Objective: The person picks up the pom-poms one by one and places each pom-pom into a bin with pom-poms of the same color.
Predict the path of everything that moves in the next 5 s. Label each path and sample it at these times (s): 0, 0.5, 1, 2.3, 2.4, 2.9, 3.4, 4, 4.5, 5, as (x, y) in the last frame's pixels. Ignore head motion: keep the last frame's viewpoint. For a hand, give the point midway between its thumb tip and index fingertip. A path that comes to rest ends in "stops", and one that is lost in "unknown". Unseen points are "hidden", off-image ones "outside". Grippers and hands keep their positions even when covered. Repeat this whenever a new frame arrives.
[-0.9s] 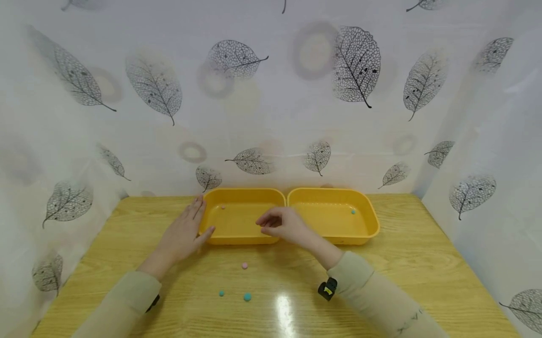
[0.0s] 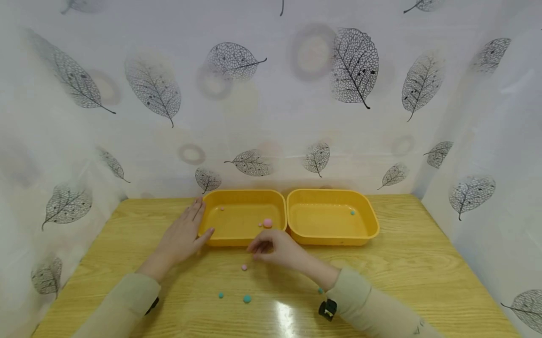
small pink pom-pom: (244, 268) (244, 268) (244, 268) (245, 268) (245, 268) (246, 268) (246, 266) (246, 265) (245, 249) (246, 221)
right hand: (251, 255) (247, 266) (246, 265) (242, 270) (242, 270) (243, 271) (243, 270) (242, 267) (242, 250) (243, 223)

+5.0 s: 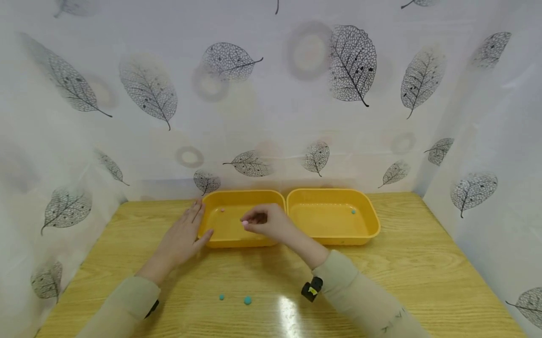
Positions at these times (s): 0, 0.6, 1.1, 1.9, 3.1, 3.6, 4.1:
small pink pom-pom: (245, 223) (256, 208) (259, 204) hidden hidden hidden hidden
right hand: (242, 224) (253, 208) (257, 205) (259, 204) (286, 207) (313, 208) (344, 206)

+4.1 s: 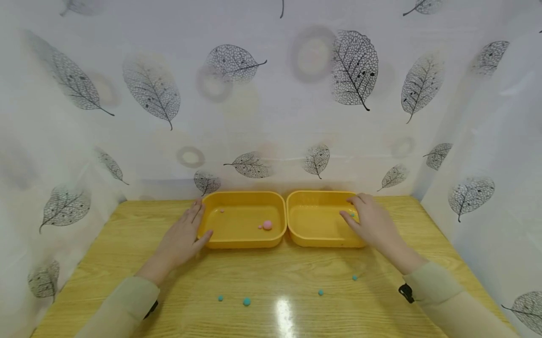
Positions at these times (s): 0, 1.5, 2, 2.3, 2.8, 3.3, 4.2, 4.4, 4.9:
left hand: (206, 219) (206, 219) (207, 219) (209, 219) (210, 223) (209, 239) (221, 280) (223, 286) (225, 294)
right hand: (344, 208) (359, 211) (359, 211) unknown

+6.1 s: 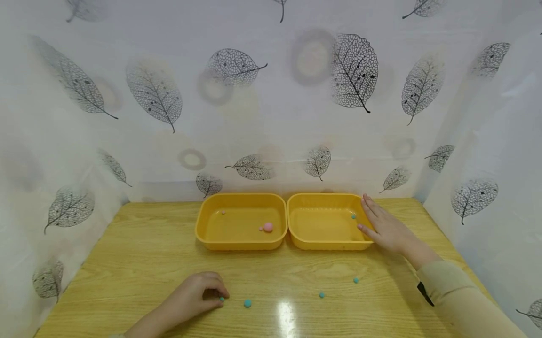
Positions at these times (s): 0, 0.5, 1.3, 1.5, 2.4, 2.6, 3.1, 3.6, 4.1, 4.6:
small teal pom-pom: (222, 299) (226, 296) (248, 278) (255, 272) (273, 242) (277, 234) (287, 223) (296, 215) (301, 215) hidden
left hand: (227, 303) (229, 299) (250, 278) (258, 272) (275, 242) (279, 235) (288, 223) (297, 214) stops

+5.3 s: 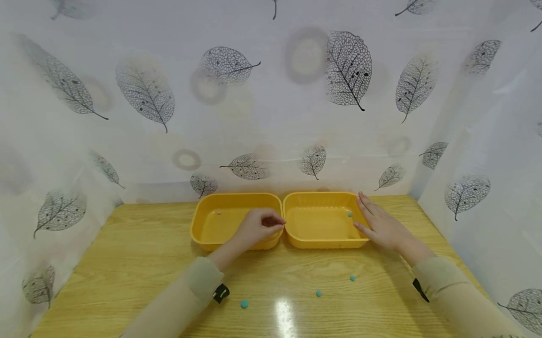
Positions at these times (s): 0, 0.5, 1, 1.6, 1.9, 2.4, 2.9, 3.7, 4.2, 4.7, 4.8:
larger teal pom-pom: (244, 304) (244, 304) (244, 304) (244, 304) (244, 304) (244, 304) (245, 304) (247, 302) (257, 295) (272, 279) (274, 276)
left hand: (284, 226) (269, 239) (250, 254) (244, 282) (246, 293) (247, 305) (248, 308) (249, 306) (258, 298) (274, 280) (275, 277)

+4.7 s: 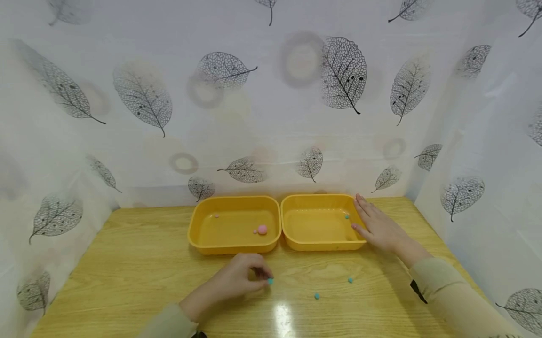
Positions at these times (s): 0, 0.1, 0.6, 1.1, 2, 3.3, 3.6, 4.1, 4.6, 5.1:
larger teal pom-pom: (270, 282) (272, 279) (281, 264) (291, 239) (298, 218) (301, 242) hidden hidden hidden hidden
left hand: (272, 283) (273, 280) (281, 264) (292, 241) (300, 219) (299, 216) (296, 217) (299, 228) (307, 248) (313, 266)

